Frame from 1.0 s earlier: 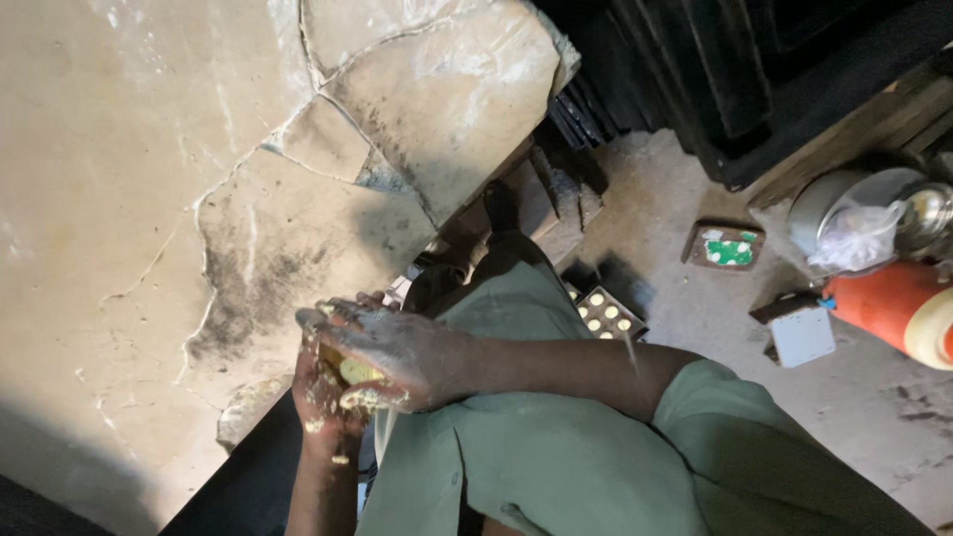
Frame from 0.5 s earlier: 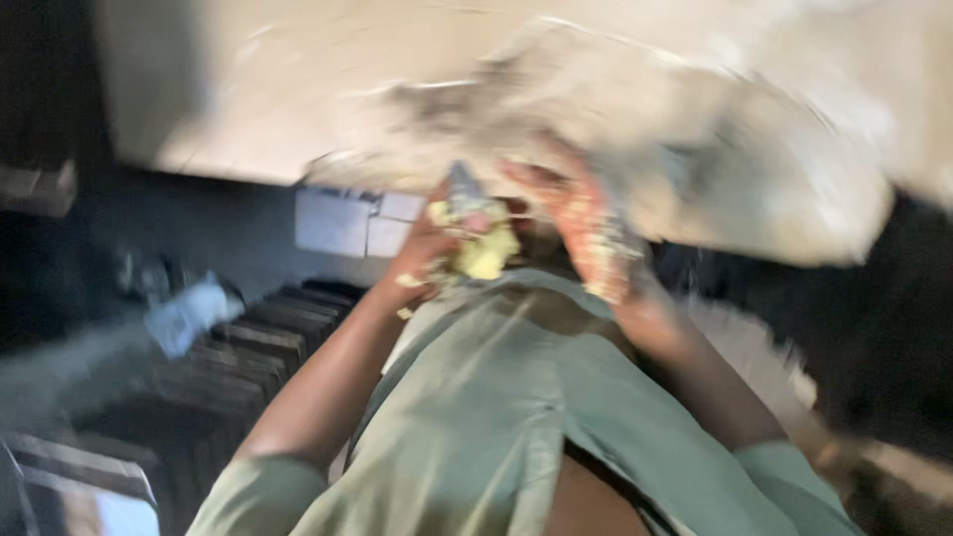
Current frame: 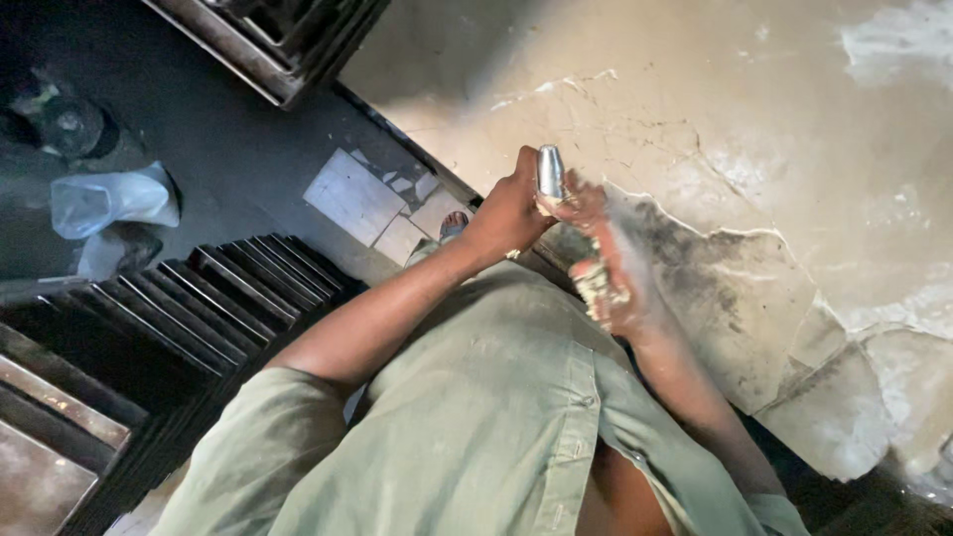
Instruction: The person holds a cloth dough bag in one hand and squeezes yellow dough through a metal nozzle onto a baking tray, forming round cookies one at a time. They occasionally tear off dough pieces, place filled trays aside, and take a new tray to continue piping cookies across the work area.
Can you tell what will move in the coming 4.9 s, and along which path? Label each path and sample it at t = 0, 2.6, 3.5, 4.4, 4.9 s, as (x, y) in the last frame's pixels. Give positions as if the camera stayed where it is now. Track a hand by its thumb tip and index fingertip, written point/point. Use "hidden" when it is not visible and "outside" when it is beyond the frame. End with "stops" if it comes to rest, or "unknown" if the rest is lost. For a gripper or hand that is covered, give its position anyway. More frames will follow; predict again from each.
metal piping nozzle with yellow dough: (549, 174) (587, 154) (662, 309) (678, 252) (678, 240)
dark rectangular baking tray: hidden outside (701, 292) (701, 270) (701, 270)
left hand: (566, 213)/(542, 168) (589, 171)/(598, 153) (663, 282)/(683, 314) (671, 253)/(688, 264) (672, 244)/(690, 251)
right hand: (579, 272)/(576, 191) (901, 234)/outside (808, 364)/(835, 348) (700, 268)/(707, 257) (680, 246)/(693, 236)

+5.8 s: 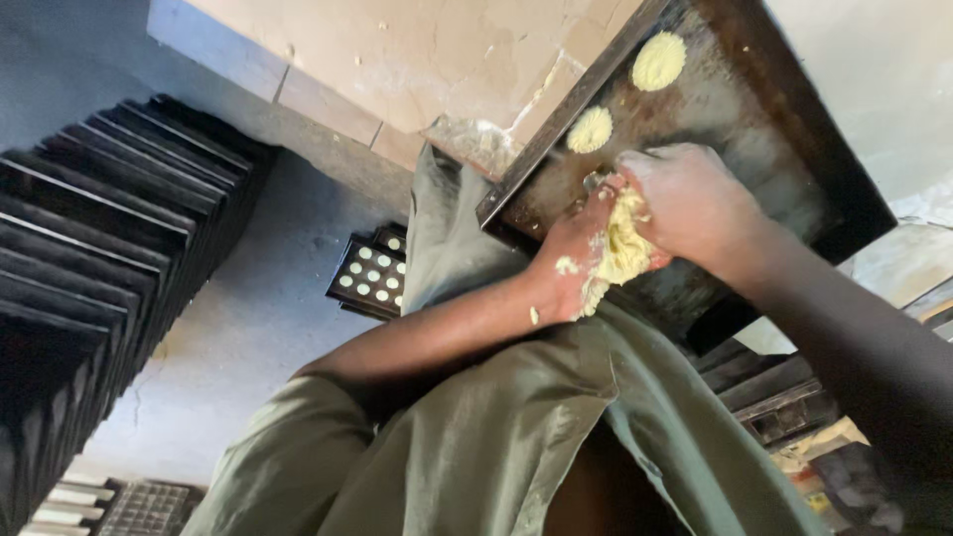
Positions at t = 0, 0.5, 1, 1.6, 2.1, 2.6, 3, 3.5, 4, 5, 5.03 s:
metal piping nozzle with yellow dough: (610, 197) (574, 197) (648, 181) (671, 184) (704, 149) (648, 203) (644, 187) (615, 225) (599, 230) (705, 294) (712, 294)
left hand: (604, 190)/(639, 205) (561, 194)/(587, 194) (628, 169)/(664, 172) (673, 187)/(681, 206) (692, 159)/(720, 155) (650, 206)/(663, 207) (637, 190)/(659, 201) (622, 225)/(637, 236) (597, 223)/(616, 231) (700, 270)/(707, 274) (706, 274)/(713, 277)
right hand: (633, 227)/(634, 185) (568, 193)/(580, 183) (648, 251)/(677, 194) (701, 223)/(698, 193) (703, 156)/(720, 154) (671, 240)/(672, 219) (645, 192)/(653, 186) (639, 236)/(644, 217) (600, 232)/(612, 224) (673, 358)/(759, 316) (676, 354)/(770, 315)

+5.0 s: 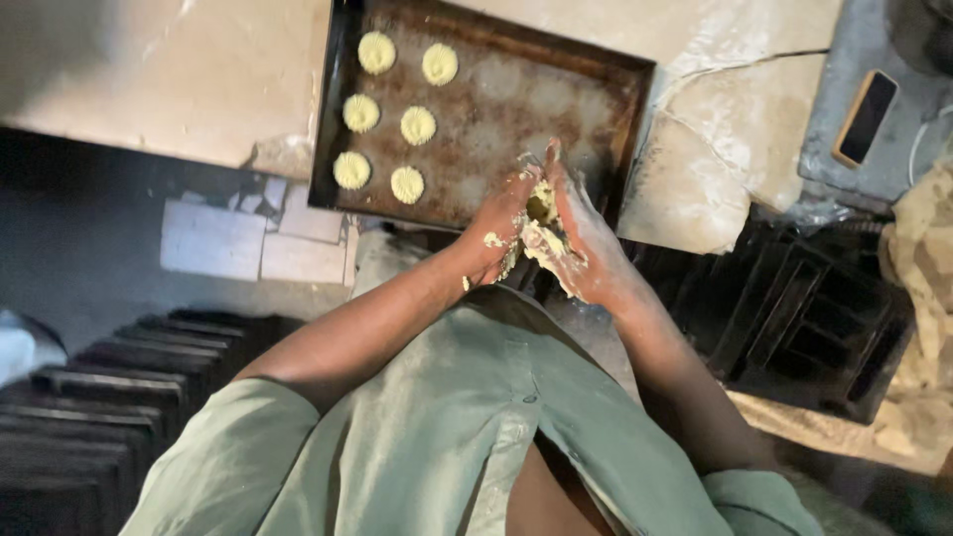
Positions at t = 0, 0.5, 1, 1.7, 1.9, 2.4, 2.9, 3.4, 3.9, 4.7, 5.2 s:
metal piping nozzle with yellow dough: (535, 180) (462, 116) (466, 106) (530, 169) (537, 171) (487, 158) (453, 91) (514, 136) (504, 150) (495, 135) (471, 117)
left hand: (532, 175)/(556, 183) (451, 93)/(485, 116) (454, 83)/(486, 116) (531, 185)/(534, 154) (536, 197)/(527, 145) (474, 127)/(502, 134) (445, 64)/(474, 95) (509, 130)/(525, 142) (499, 117)/(538, 153) (486, 121)/(502, 125) (482, 130)/(458, 85)
right hand: (527, 238)/(559, 154) (452, 176)/(478, 81) (418, 171)/(465, 73) (521, 215)/(551, 111) (558, 183)/(586, 61) (455, 211)/(484, 41) (479, 83)/outside (562, 45)/(535, 48) (535, 144)/(576, 38) (546, 144)/(580, 111) (501, 102)/(488, 118)

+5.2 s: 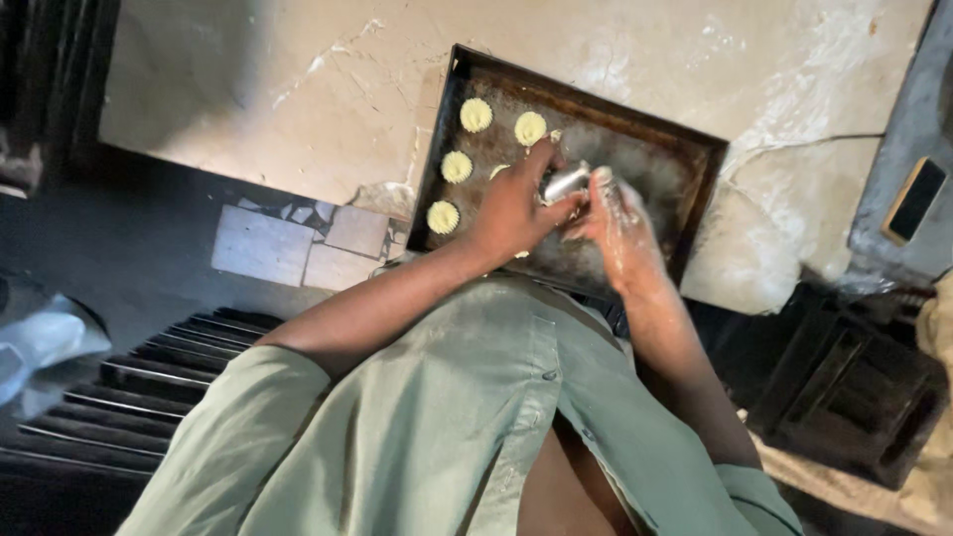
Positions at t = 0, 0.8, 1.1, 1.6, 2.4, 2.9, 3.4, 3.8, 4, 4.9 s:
metal piping nozzle with yellow dough: (564, 185) (609, 135) (580, 158) (581, 145) (523, 149) (581, 200) (624, 219) (639, 248) (632, 230) (591, 218)
left hand: (576, 199)/(556, 157) (530, 234)/(530, 226) (481, 88)/(536, 117) (510, 129)/(582, 98) (385, 22)/(454, 1) (448, 119)/(517, 50) (511, 206)/(576, 146) (620, 247)/(637, 191) (654, 239)/(660, 188) (591, 206)/(612, 223)
right hand: (594, 174)/(577, 185) (603, 150)/(627, 117) (602, 144)/(585, 137) (598, 125)/(585, 133) (557, 139)/(545, 128) (578, 195)/(572, 196) (634, 210)/(617, 209) (663, 228)/(642, 238) (657, 207)/(634, 207) (606, 215)/(615, 208)

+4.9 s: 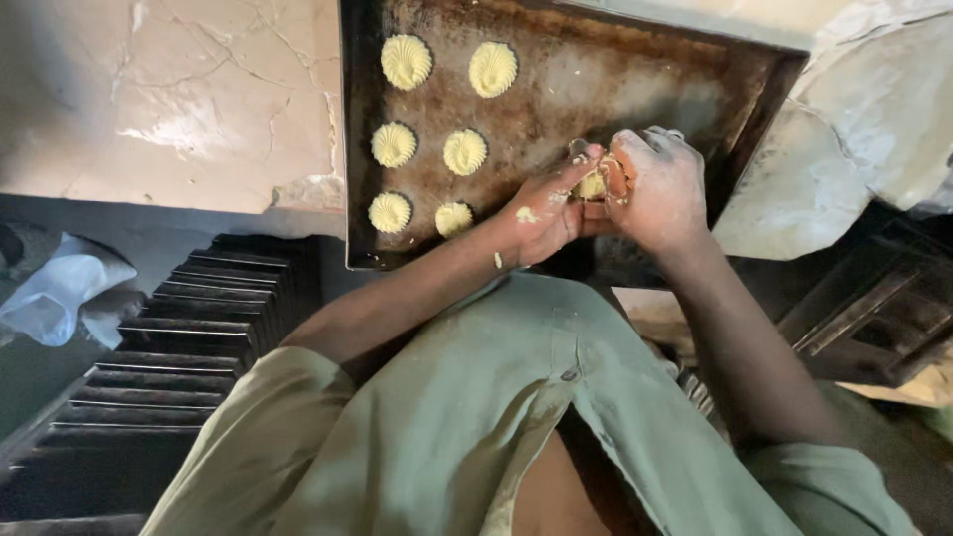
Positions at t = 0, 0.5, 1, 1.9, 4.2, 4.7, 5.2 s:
metal piping nozzle with yellow dough: (588, 170) (597, 140) (599, 105) (617, 249) (159, 182) (188, 206) (172, 218)
left hand: (588, 150)/(619, 166) (604, 135)/(623, 134) (600, 120)/(622, 118) (613, 228)/(635, 253) (116, 177)/(190, 173) (158, 210)/(201, 199) (152, 226)/(194, 210)
right hand: (607, 170)/(621, 162) (617, 156)/(634, 143) (594, 113)/(617, 103) (638, 266)/(656, 180) outside outside unknown

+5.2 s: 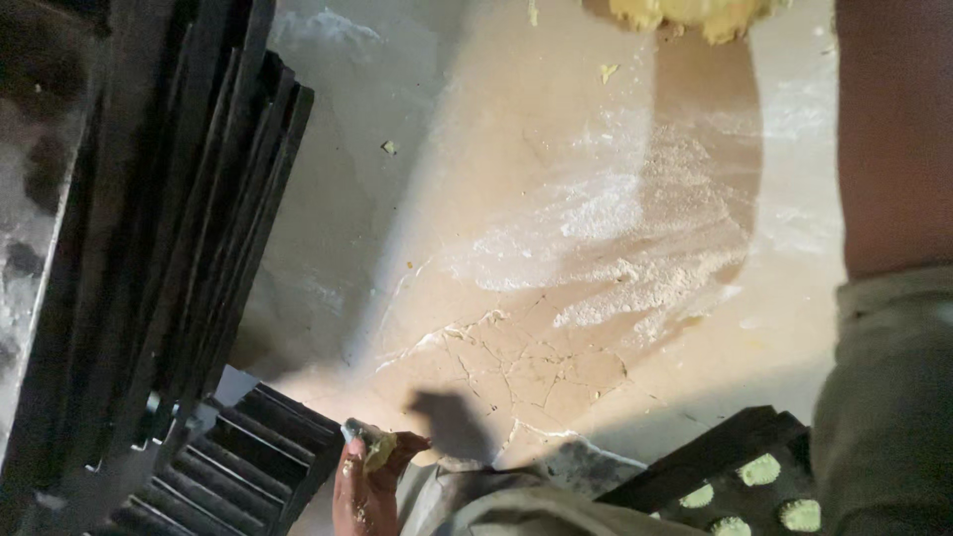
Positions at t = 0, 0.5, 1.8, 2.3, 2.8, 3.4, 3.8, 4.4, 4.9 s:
metal piping nozzle with yellow dough: (365, 441) (363, 431) (319, 426) (361, 416) (326, 440) (331, 448) (313, 467) (254, 468) (354, 445)
large lump of yellow dough: hidden hidden hidden (650, 168) (701, 241) (479, 202) (441, 174) (496, 277) (661, 334)
left hand: (350, 446)/(381, 438) (346, 430)/(375, 426) (304, 425)/(334, 425) (344, 417)/(375, 415) (311, 437)/(343, 439) (317, 451)/(346, 449) (300, 468)/(331, 455) (237, 468)/(276, 455) (342, 447)/(366, 444)

